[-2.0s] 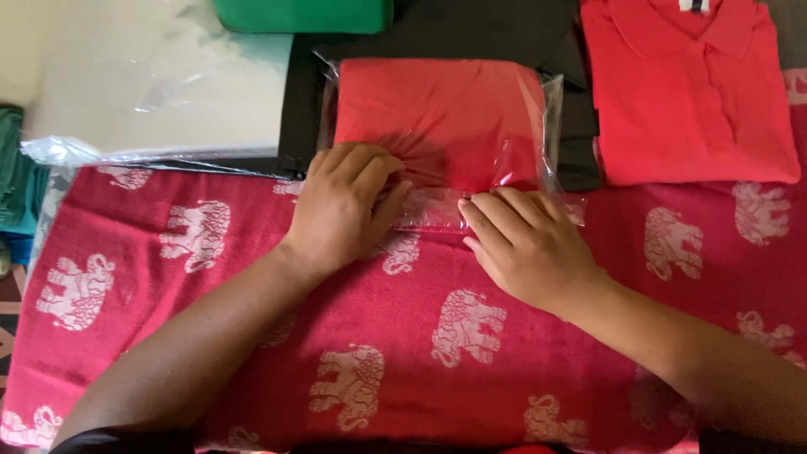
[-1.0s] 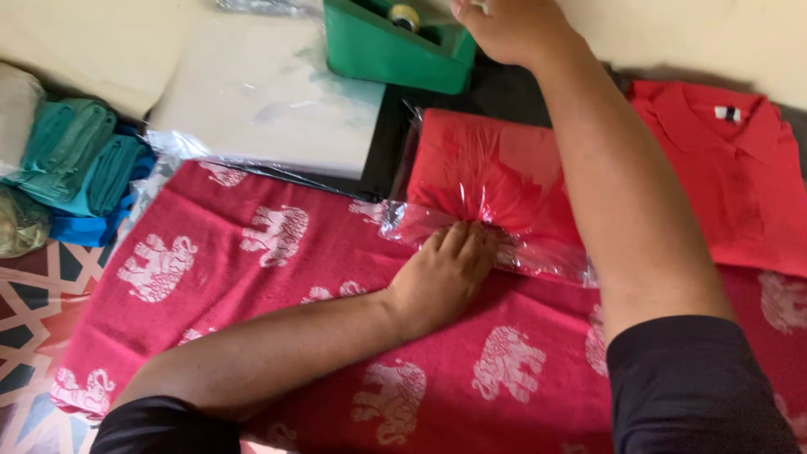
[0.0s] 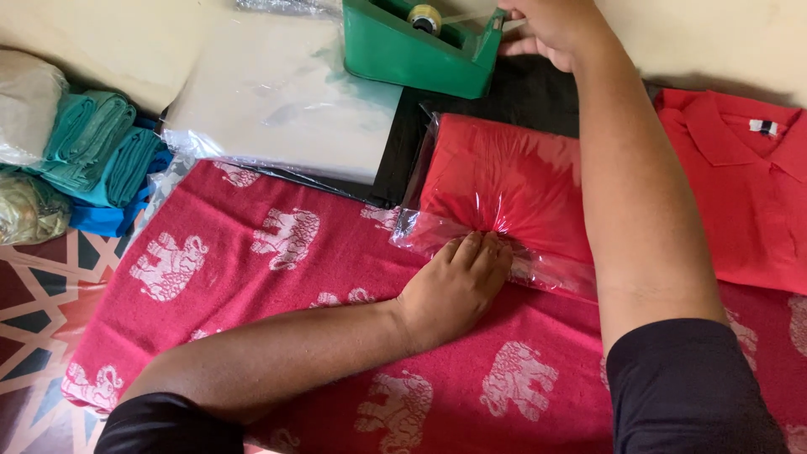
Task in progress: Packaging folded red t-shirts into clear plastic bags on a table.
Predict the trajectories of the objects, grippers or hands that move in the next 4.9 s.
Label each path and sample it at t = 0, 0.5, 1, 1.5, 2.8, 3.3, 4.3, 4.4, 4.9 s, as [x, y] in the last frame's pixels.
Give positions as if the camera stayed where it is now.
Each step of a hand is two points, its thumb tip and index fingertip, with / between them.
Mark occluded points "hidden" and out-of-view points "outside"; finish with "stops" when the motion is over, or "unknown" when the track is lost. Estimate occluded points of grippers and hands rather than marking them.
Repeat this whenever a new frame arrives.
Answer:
red t-shirt in clear plastic bag: [504, 192] [511, 194] [505, 191] [517, 196] [499, 190] [525, 204] [550, 209] [558, 212] [632, 292]
left hand: [489, 281]/[507, 249] [489, 280]/[507, 250] [491, 280]/[505, 249] [492, 278]/[503, 250] [498, 293]/[522, 257] [497, 300]/[516, 242] [446, 253]/[466, 221] [446, 245]/[464, 213] [474, 211]/[486, 204]
right hand: outside/[504, 4] [508, 29]/[508, 33] [503, 32]/[508, 34] [551, 35]/[551, 43] [515, 244]/[528, 143] [578, 244]/[602, 228] [614, 277]/[608, 266] [628, 274]/[624, 263] outside

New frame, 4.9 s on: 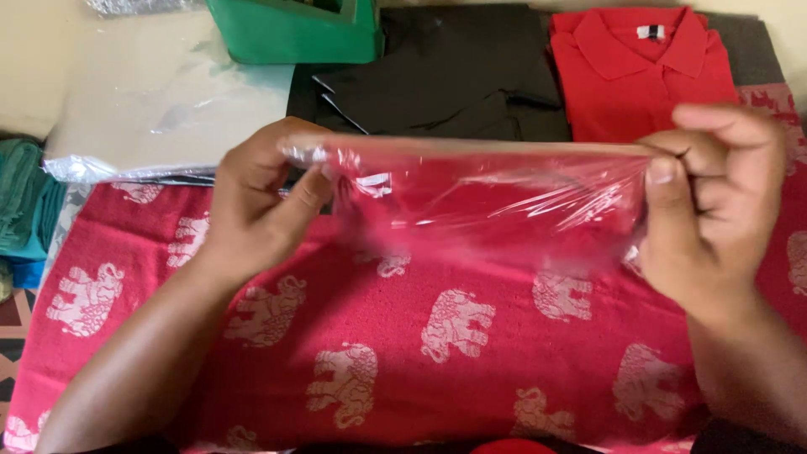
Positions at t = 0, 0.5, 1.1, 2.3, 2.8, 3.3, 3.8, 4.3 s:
red t-shirt in clear plastic bag: [485, 199] [445, 297] [447, 296] [460, 241] [482, 62] [473, 69] stops
left hand: [336, 162]/[348, 153] [398, 238]/[389, 175] [448, 331]/[433, 228] [370, 226]/[346, 178] [372, 209]/[364, 152] [356, 202]/[346, 159] [346, 175]/[342, 163] [255, 141]/[250, 109]
right hand: [653, 159]/[677, 117] [506, 224]/[513, 166] [444, 334]/[443, 233] [540, 202]/[566, 163] [584, 32]/[606, 3] [526, 208]/[533, 176] [538, 182]/[530, 177] [538, 190]/[530, 180]

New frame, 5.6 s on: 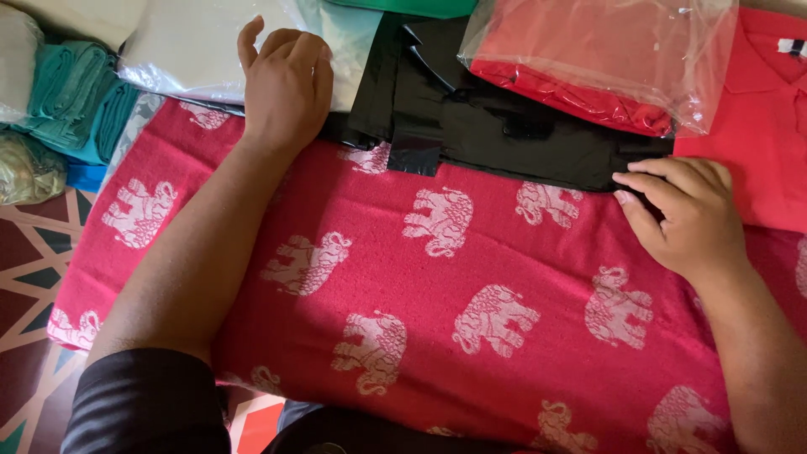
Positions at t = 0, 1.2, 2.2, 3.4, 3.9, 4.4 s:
clear plastic bag: [227, 50] [243, 98] [232, 186] [275, 262] [241, 285] [291, 336]
left hand: [318, 52]/[320, 62] [287, 90]/[261, 29] [255, 125]/[275, 125] [260, 92]/[279, 53] [314, 196]/[258, 145] [372, 252]/[336, 183]
right hand: [623, 189]/[618, 177] [626, 185]/[619, 169] [313, 196]/[295, 139] [316, 437]/[285, 436] [340, 288]/[341, 226] [393, 255]/[399, 211]

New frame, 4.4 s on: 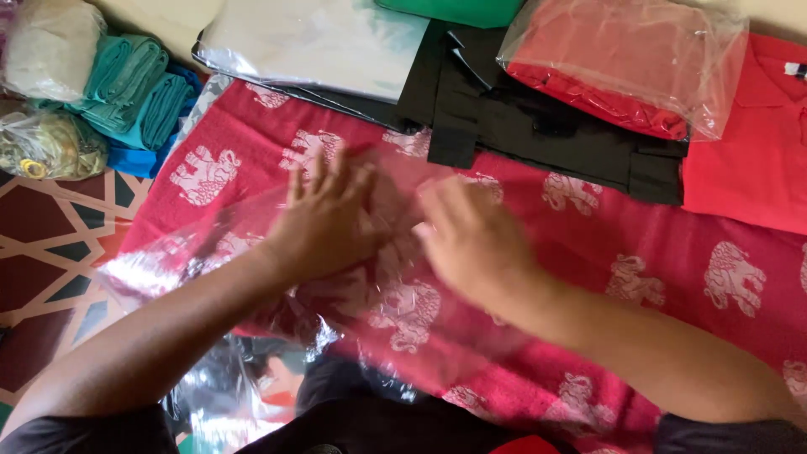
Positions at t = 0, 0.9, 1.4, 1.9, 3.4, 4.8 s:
folded red polo shirt: [754, 139] [754, 139] [754, 139] outside outside outside
clear plastic bag: [315, 296] [510, 257] [502, 196] [518, 217] [495, 211] [493, 205]
left hand: [399, 227]/[369, 161] [343, 167]/[344, 161] [368, 44]/[359, 43] [457, 157]/[446, 107] [459, 162]/[444, 109] [442, 139]/[438, 110]
right hand: [420, 230]/[429, 188] [710, 207]/[712, 201] [706, 204]/[707, 197] [799, 237]/[806, 188] [806, 343]/[801, 310] outside

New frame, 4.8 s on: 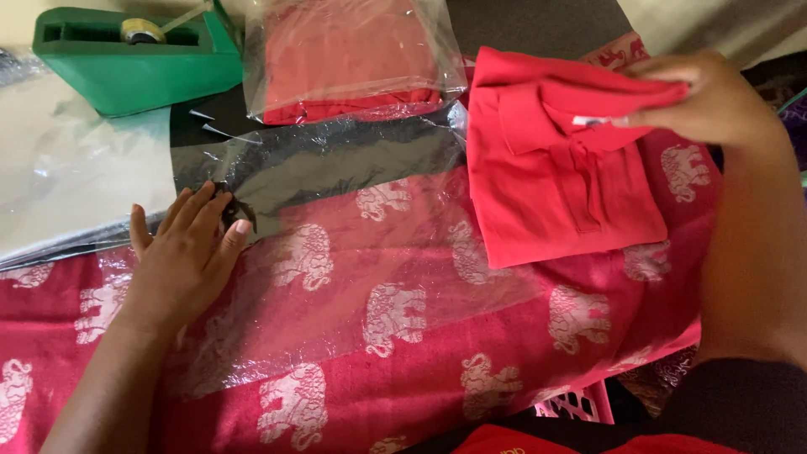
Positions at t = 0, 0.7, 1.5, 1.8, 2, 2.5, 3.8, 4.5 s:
folded red polo shirt: [567, 158] [580, 196] [564, 179] [541, 152] [549, 145] [547, 144] [543, 142] [545, 133]
clear plastic bag: [330, 252] [293, 239] [293, 239] [293, 239] [293, 239] [293, 239] [293, 239] [276, 272]
pink elephant-print tablecloth: [353, 322] [353, 322] [353, 322] [353, 322] [353, 322] [392, 329] [346, 362] [346, 362]
left hand: [242, 226]/[229, 196] [540, 258]/[548, 156] [533, 259]/[534, 157] [517, 232]/[517, 139] [530, 229]/[520, 130] [525, 224]/[516, 129] [188, 271]/[97, 251] [93, 275]/[77, 272]
right hand: [625, 127]/[619, 83] [639, 178]/[612, 168] outside outside outside [655, 23]/[657, 29] [576, 175]/[566, 136] [617, 129]/[599, 76]

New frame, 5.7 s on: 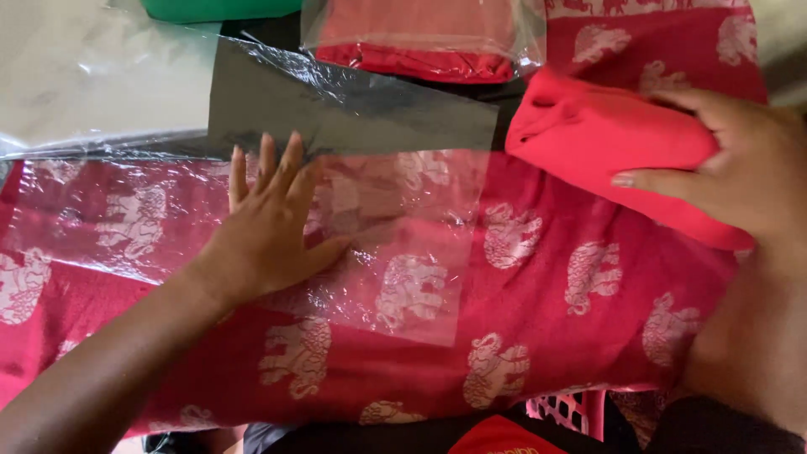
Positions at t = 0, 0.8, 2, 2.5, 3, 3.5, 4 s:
folded red polo shirt: [624, 151] [617, 149] [322, 138] [281, 147] [428, 160] [380, 190] [385, 192]
clear plastic bag: [277, 183] [273, 184] [236, 186] [232, 183] [243, 145] [264, 177] [271, 168]
left hand: [356, 237]/[328, 153] [458, 217]/[446, 220] [432, 177]/[425, 187] [422, 214]/[420, 189] [387, 128]/[363, 81] [384, 295]/[376, 209] [395, 251]/[383, 180]
right hand: [618, 176]/[651, 87] [615, 174]/[646, 86] [427, 213]/[438, 137] [387, 181]/[380, 191] [401, 130]/[450, 140] [463, 286]/[428, 199] [471, 168]/[473, 126]

